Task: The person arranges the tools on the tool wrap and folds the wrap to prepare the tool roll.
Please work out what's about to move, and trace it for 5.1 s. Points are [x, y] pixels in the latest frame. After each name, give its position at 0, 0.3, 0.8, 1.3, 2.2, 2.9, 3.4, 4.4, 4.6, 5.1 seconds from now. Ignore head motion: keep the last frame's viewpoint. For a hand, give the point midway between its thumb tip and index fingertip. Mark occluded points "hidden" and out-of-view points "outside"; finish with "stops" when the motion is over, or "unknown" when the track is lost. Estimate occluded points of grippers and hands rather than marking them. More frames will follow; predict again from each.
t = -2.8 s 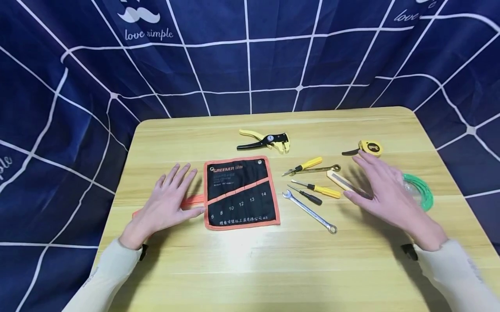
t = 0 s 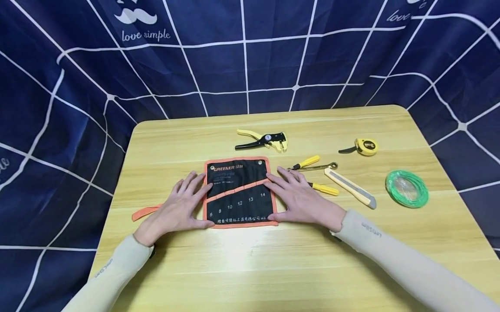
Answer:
left hand: [219, 205] [216, 202] [212, 200] [207, 199] [208, 199] [212, 199] stops

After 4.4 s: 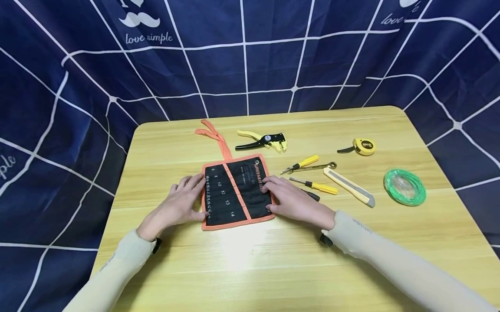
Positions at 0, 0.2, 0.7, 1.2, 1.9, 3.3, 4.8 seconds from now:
left hand: [213, 197] [212, 196] [214, 196] [223, 203] [224, 205] [218, 205] [218, 204]
right hand: [272, 201] [271, 200] [272, 194] [292, 186] [339, 185] [372, 194] [361, 198]

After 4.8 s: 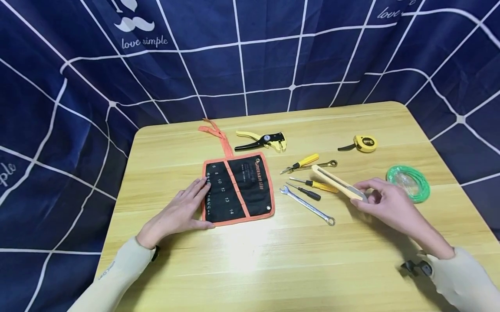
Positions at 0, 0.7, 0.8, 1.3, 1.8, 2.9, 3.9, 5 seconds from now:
yellow and gray utility knife: [340, 184] [315, 189] [312, 190] [296, 197] [286, 205] [276, 206] [269, 206] [261, 207]
right hand: [362, 196] [339, 198] [335, 199] [320, 205] [308, 209] [298, 208] [289, 209] [285, 206]

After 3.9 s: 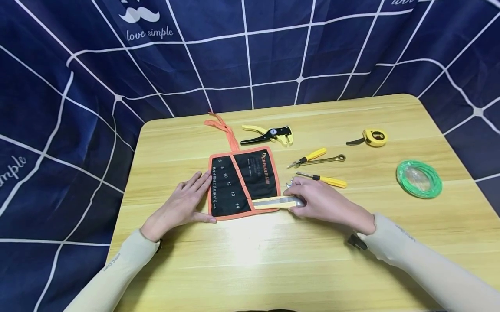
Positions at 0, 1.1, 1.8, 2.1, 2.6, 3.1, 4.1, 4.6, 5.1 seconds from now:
yellow and gray utility knife: [276, 202] [268, 202] [266, 203] [265, 203] stops
right hand: [296, 204] [292, 201] [289, 204] [285, 204] [280, 203] [275, 203] [273, 202] [277, 202] [287, 198]

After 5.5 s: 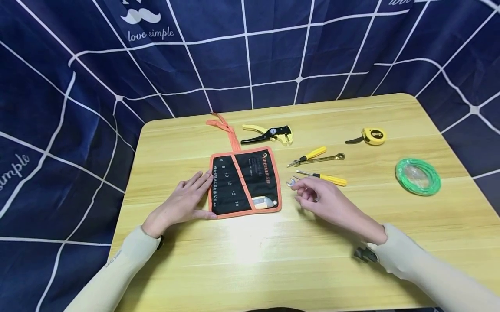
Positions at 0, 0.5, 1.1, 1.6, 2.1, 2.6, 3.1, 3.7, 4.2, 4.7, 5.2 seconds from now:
silver combination wrench: [291, 183] [291, 183] [291, 183] [314, 197] [314, 198] [314, 195] [313, 195] [308, 192] [291, 190] [283, 193] [277, 194]
right hand: [304, 196] [328, 203] [339, 211] [337, 212] [337, 212] [336, 210] [334, 209] [335, 203] [317, 199] [307, 199] [299, 197]

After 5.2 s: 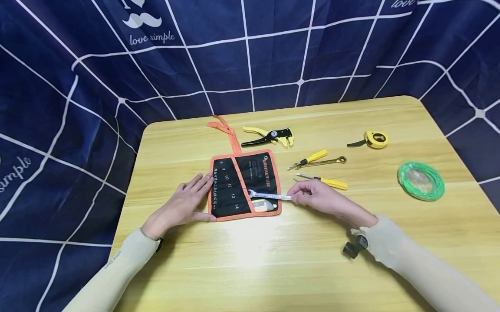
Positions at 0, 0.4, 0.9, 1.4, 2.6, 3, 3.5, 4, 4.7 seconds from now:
silver combination wrench: [276, 197] [272, 196] [264, 192] [262, 193] [258, 193] stops
right hand: [299, 200] [296, 197] [289, 193] [282, 190] [274, 191] [275, 191] [291, 181] [330, 167] [345, 162]

